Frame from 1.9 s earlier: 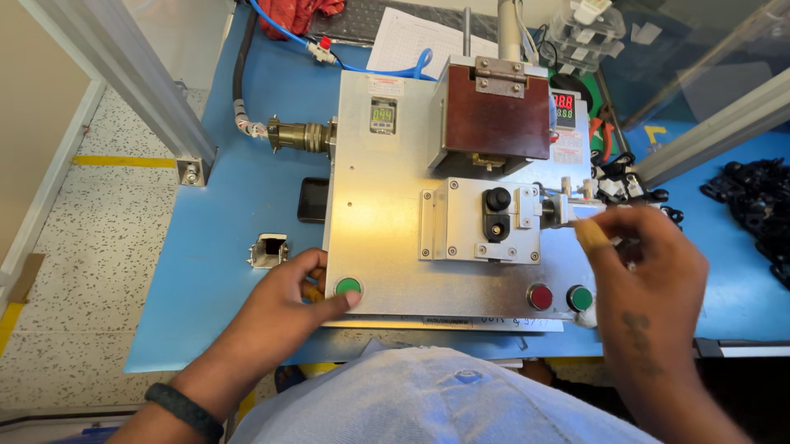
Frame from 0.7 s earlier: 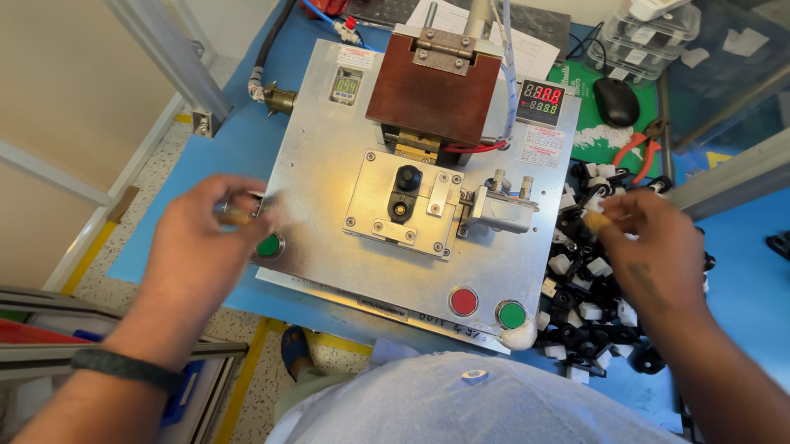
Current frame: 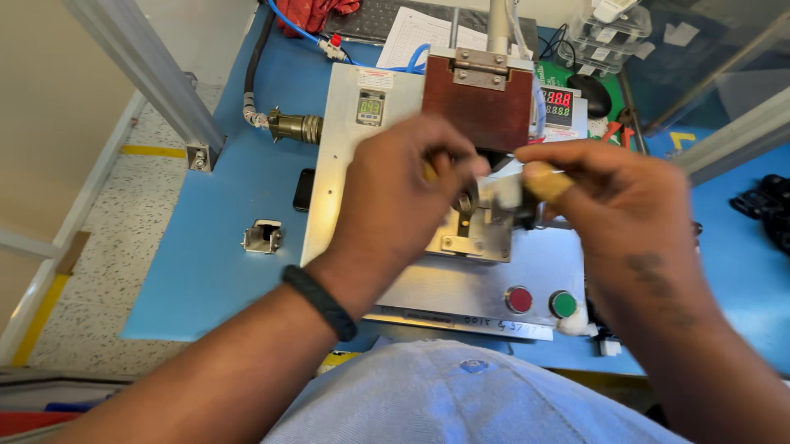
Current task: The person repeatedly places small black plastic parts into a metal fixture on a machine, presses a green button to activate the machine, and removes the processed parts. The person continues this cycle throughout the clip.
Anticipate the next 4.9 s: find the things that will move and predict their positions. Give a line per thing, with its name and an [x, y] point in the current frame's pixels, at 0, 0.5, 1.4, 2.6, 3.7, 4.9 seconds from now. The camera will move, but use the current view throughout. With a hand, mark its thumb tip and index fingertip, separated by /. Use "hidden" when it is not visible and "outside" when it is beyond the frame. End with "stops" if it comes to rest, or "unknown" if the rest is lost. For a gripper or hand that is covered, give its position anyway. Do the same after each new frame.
small black plastic part with white connector: [464, 197] [278, 235] [283, 256] hidden [283, 264] [395, 201]
small black plastic part with white connector: [518, 200] [490, 219] [465, 211] [478, 208] [467, 204] [467, 204]
left hand: [482, 169]/[469, 151] [282, 208]/[290, 210] [336, 274]/[323, 250] [294, 256]/[311, 257] [327, 268]/[322, 261] [448, 210]/[435, 174]
right hand: [535, 181]/[527, 168] [463, 185]/[470, 176] [571, 311]/[568, 296] [473, 190]/[470, 175] [555, 279]/[580, 268] [586, 231]/[585, 215]

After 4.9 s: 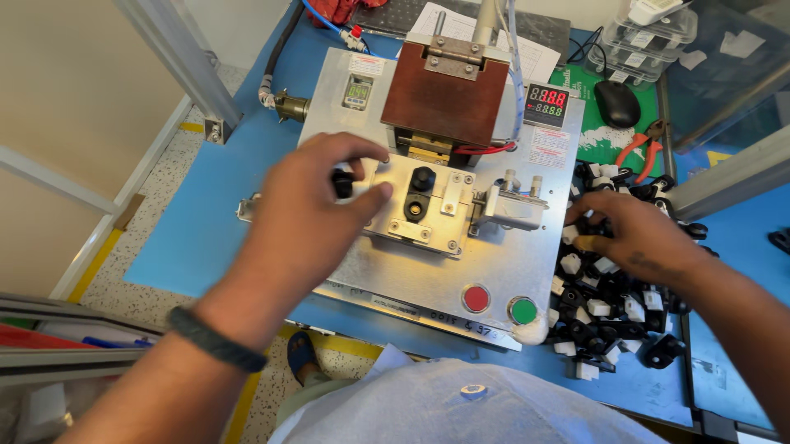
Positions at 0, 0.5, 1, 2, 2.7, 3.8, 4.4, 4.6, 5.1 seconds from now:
small black plastic part with white connector: [342, 184] [339, 117] [205, 222] hidden hidden hidden [193, 111] [191, 106] [197, 189]
small black plastic part with white connector: [418, 194] [395, 144] [245, 222] [252, 236] [251, 235] [246, 238] [248, 95] [249, 88] [239, 184]
small black plastic part with white connector: hidden [439, 183] [377, 191] [381, 188] [381, 188] [381, 188] [394, 189] stops
left hand: [387, 195]/[378, 159] [396, 125]/[375, 110] [243, 213]/[246, 207] [282, 252]/[278, 240] [284, 248]/[275, 244] [281, 250]/[275, 240] [248, 107]/[252, 87] [255, 95]/[262, 83] [249, 189]/[255, 185]
right hand: [571, 240]/[574, 224] [471, 179]/[468, 153] [385, 180]/[395, 165] [414, 258]/[410, 229] [409, 254]/[392, 228] [495, 345]/[499, 329] [416, 181]/[416, 163] [409, 182]/[411, 166] [404, 180]/[408, 164]

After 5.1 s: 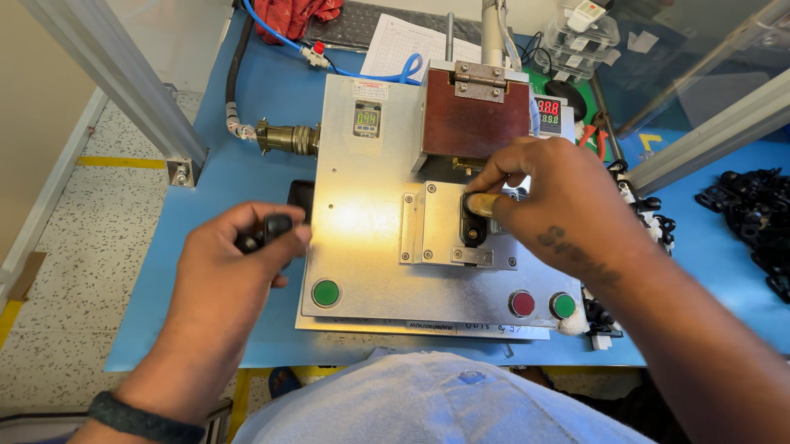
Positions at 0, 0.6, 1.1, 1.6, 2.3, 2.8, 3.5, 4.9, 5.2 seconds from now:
small black plastic part with white connector: [278, 228] [288, 282] [289, 279] [295, 251] [448, 193] hidden hidden hidden hidden
small black plastic part with white connector: [474, 218] [471, 220] [471, 220] [471, 220] [470, 220] [267, 263] [279, 269] [264, 267] [274, 282]
small black plastic part with white connector: hidden hidden hidden hidden [505, 211] [473, 222] [464, 218] [471, 218] [473, 221]
left hand: [308, 234]/[305, 228] [334, 286]/[316, 283] [333, 291]/[313, 286] [338, 252]/[319, 258] [478, 204]/[468, 185] [297, 264]/[290, 253] [336, 286]/[317, 262] [297, 269]/[289, 268] [316, 289]/[297, 291]
right hand: [478, 206]/[476, 190] [508, 223]/[515, 198] [561, 312]/[561, 309] [578, 277]/[584, 253] [534, 214]/[524, 196] [464, 202]/[463, 188] [561, 314]/[560, 306] [463, 210]/[467, 191] [464, 211]/[465, 191]

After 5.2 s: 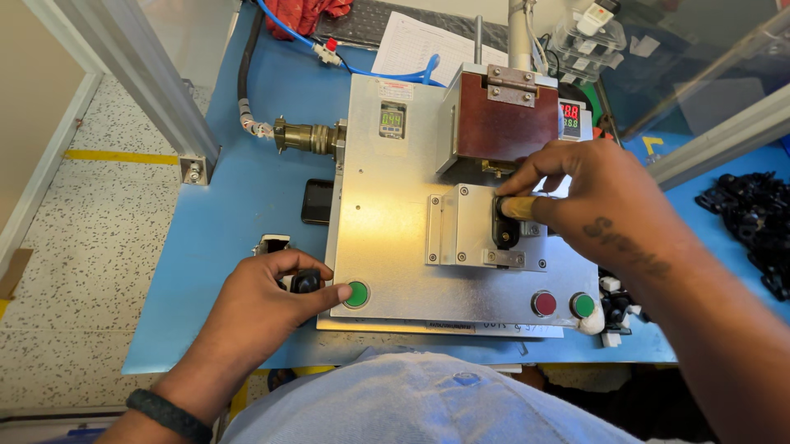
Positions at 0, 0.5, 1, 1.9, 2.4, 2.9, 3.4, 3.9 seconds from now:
small black plastic part with white connector: [305, 282] [315, 282] [303, 278] [304, 273] [294, 271] [383, 219] [479, 195] hidden
small black plastic part with white connector: [506, 222] [503, 223] [503, 223] [503, 223] [503, 223] [503, 223] [509, 226] [303, 265]
small black plastic part with white connector: hidden hidden hidden hidden hidden hidden [568, 209] [501, 223]
left hand: [351, 290]/[329, 291] [366, 293]/[338, 282] [358, 297]/[324, 292] [361, 290]/[337, 288] [358, 288]/[339, 284] [457, 240]/[434, 222] [522, 205]/[514, 186] [326, 277]/[318, 260]
right hand: [503, 213]/[502, 193] [596, 293]/[610, 288] [569, 306]/[566, 297] [572, 303]/[565, 295] [569, 303]/[563, 294] [560, 243]/[557, 223] [606, 223]/[592, 188] [507, 224]/[495, 191]

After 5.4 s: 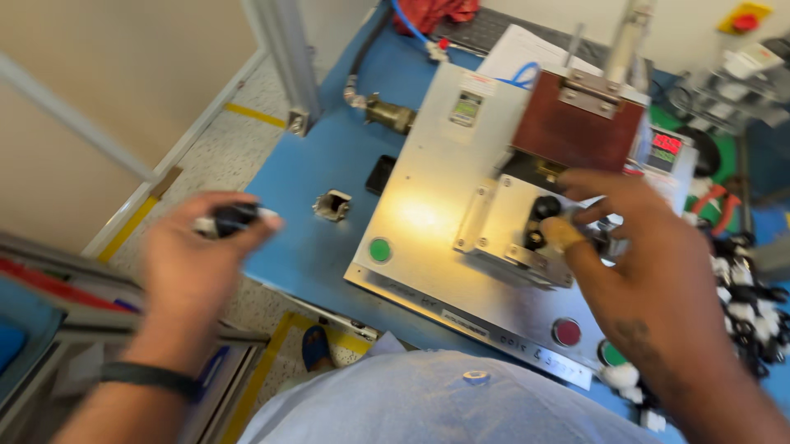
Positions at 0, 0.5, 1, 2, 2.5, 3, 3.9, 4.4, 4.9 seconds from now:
small black plastic part with white connector: [541, 222] [534, 225] [530, 230] [527, 223] [527, 223] [527, 223] [362, 147] [333, 237] [331, 233]
small black plastic part with white connector: hidden hidden hidden hidden hidden hidden [535, 228] [528, 225] [516, 221]
right hand: [569, 248]/[576, 190] [554, 218]/[545, 195] [537, 216]/[539, 198] [604, 349]/[611, 348] [593, 347]/[594, 332] [614, 267]/[623, 255] [534, 225]/[536, 193] [529, 219]/[529, 185] [599, 358]/[601, 348]

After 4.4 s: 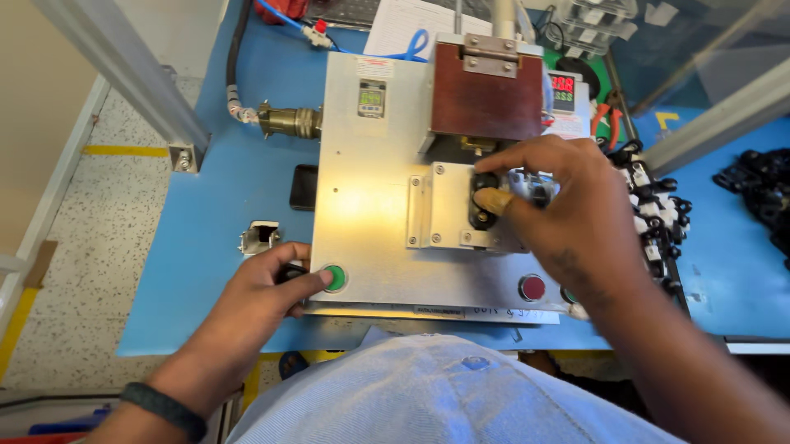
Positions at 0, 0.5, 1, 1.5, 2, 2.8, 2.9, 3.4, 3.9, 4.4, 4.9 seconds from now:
small black plastic part with white connector: [291, 274] [287, 269] [293, 269] [301, 272] [299, 275] [295, 267] [294, 268] [290, 269] [266, 266] [435, 200] [338, 100]
small black plastic part with white connector: [484, 200] [472, 199] [472, 199] [481, 196] [482, 200] [481, 200] [481, 200] [481, 200] [481, 200] [481, 200] [378, 118]
small black plastic part with white connector: hidden hidden hidden hidden hidden hidden hidden hidden hidden [674, 216] [478, 206]
left hand: [333, 275]/[335, 270] [343, 275]/[331, 272] [350, 285]/[338, 265] [352, 300]/[329, 248] [349, 301]/[330, 246] [338, 269]/[332, 262] [341, 273]/[332, 259] [344, 270]/[330, 269] [330, 269]/[300, 251] [498, 215]/[479, 174] [386, 91]/[366, 89]
right hand: [491, 200]/[482, 167] [576, 298]/[574, 287] [589, 265]/[603, 240] [492, 186]/[486, 170] [485, 190]/[476, 172] [562, 237]/[584, 227] [568, 286]/[585, 275] [564, 287]/[563, 282] [590, 267]/[591, 259] [654, 221]/[667, 203] [471, 197]/[480, 181]

